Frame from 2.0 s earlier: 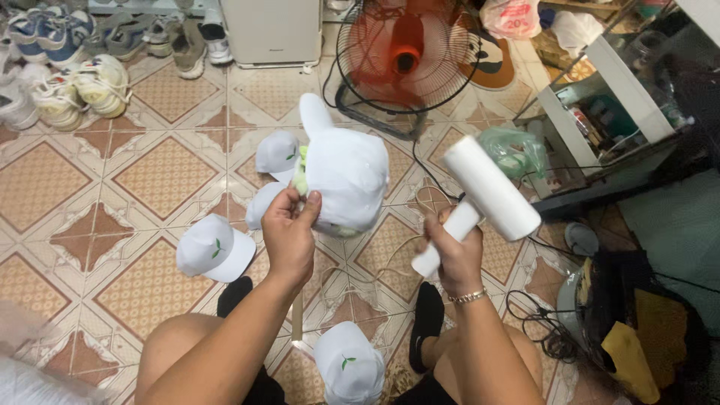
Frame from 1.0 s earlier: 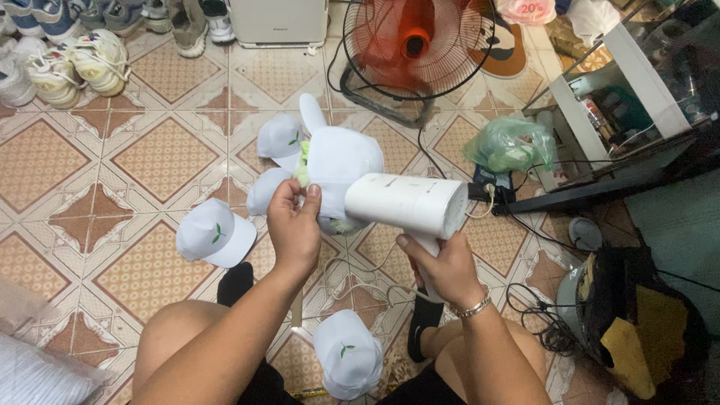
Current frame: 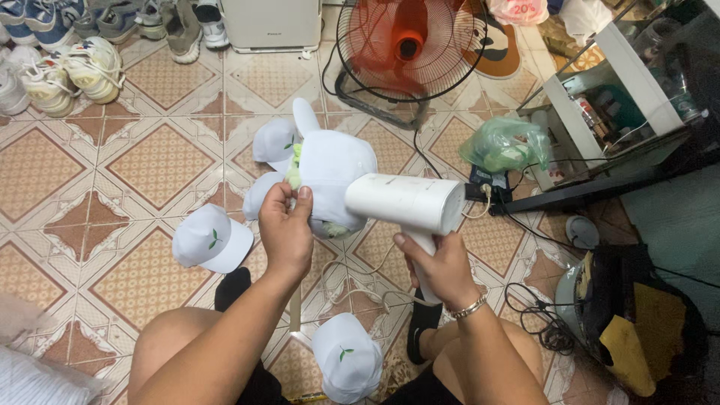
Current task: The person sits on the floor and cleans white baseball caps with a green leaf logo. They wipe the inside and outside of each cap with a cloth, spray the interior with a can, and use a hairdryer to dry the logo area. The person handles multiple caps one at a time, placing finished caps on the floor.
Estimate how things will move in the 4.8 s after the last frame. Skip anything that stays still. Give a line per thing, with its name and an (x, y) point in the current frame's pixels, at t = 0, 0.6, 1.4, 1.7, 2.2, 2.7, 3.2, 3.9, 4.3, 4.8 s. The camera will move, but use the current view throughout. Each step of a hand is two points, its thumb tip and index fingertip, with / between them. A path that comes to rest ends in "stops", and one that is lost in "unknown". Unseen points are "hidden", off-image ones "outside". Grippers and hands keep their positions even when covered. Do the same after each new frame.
white baseball cap with green leaf logo: (334, 174) (337, 176) (339, 178) (340, 181) (341, 180) (337, 177) (337, 177) (342, 180) (344, 178) (346, 186)
white handheld steamer dryer: (407, 210) (413, 207) (399, 218) (401, 217) (404, 215) (413, 207) (409, 210) (433, 205) (429, 204) (417, 214)
left hand: (308, 188)/(308, 198) (313, 192)/(310, 200) (319, 195)/(314, 201) (322, 197)/(316, 203) (321, 196)/(317, 198) (313, 194)/(311, 201) (311, 194)/(309, 201) (306, 186)/(306, 192) (308, 187)/(307, 193) (322, 197)/(314, 199)
right hand: (400, 235)/(404, 242) (397, 236)/(403, 242) (390, 243)/(399, 234) (394, 246)/(400, 241) (395, 243)/(400, 243) (398, 237)/(405, 246) (396, 239)/(403, 245) (420, 233)/(427, 238) (413, 233)/(419, 240) (406, 244)/(412, 230)

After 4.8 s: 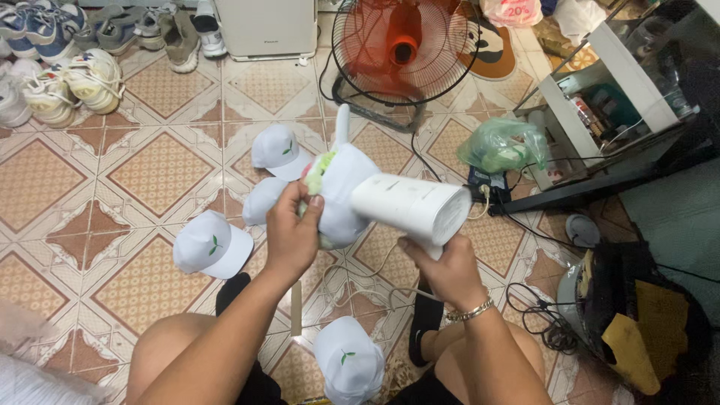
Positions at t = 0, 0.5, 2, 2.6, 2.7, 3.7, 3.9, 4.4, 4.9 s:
white baseball cap with green leaf logo: (342, 187) (344, 204) (351, 223) (379, 200) (387, 188) (375, 211) (341, 186) (376, 199) (343, 181)
white handheld steamer dryer: (413, 214) (405, 212) (413, 208) (495, 169) (520, 183) (491, 199) (473, 210) (492, 194) (490, 191)
left hand: (319, 199)/(310, 201) (329, 204)/(321, 205) (337, 214)/(327, 213) (327, 198)/(327, 199) (321, 200)/(325, 192) (335, 265)/(344, 204) (350, 253)/(345, 203) (322, 246)/(334, 222) (328, 240)/(334, 195)
right hand: (403, 243)/(408, 229) (402, 246)/(408, 238) (409, 240)/(418, 241) (455, 194)/(461, 199) (468, 192)/(472, 196) (443, 217)/(428, 206) (441, 217)/(422, 208) (467, 207)/(444, 194) (451, 203)/(453, 208)

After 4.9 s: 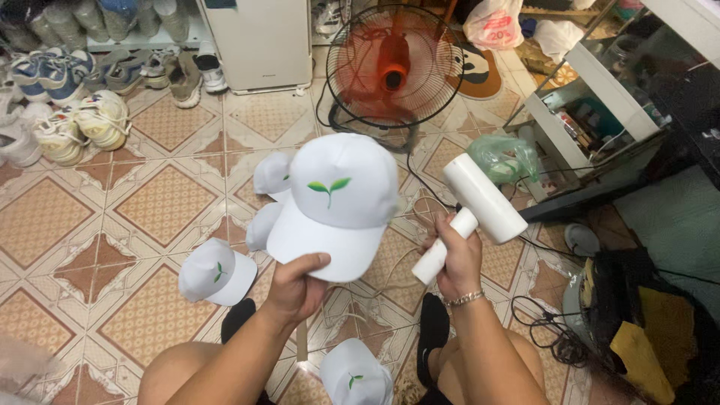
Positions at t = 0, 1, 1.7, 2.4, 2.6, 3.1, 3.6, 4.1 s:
white baseball cap with green leaf logo: (335, 205) (319, 203) stops
white handheld steamer dryer: (478, 207) (420, 216) (415, 220) (414, 223) (409, 233) (417, 224) (416, 230) (419, 222)
left hand: (323, 262)/(328, 218) (331, 255)/(333, 230) (329, 258)/(331, 232) (326, 258)/(328, 233) (322, 257)/(326, 229) (319, 260)/(327, 231) (303, 268)/(319, 236) (302, 266)/(319, 232)
right hand: (441, 220)/(444, 225) (402, 233)/(403, 239) (399, 239)/(399, 245) (400, 240)/(402, 244) (400, 243)/(402, 247) (406, 238)/(406, 240) stops

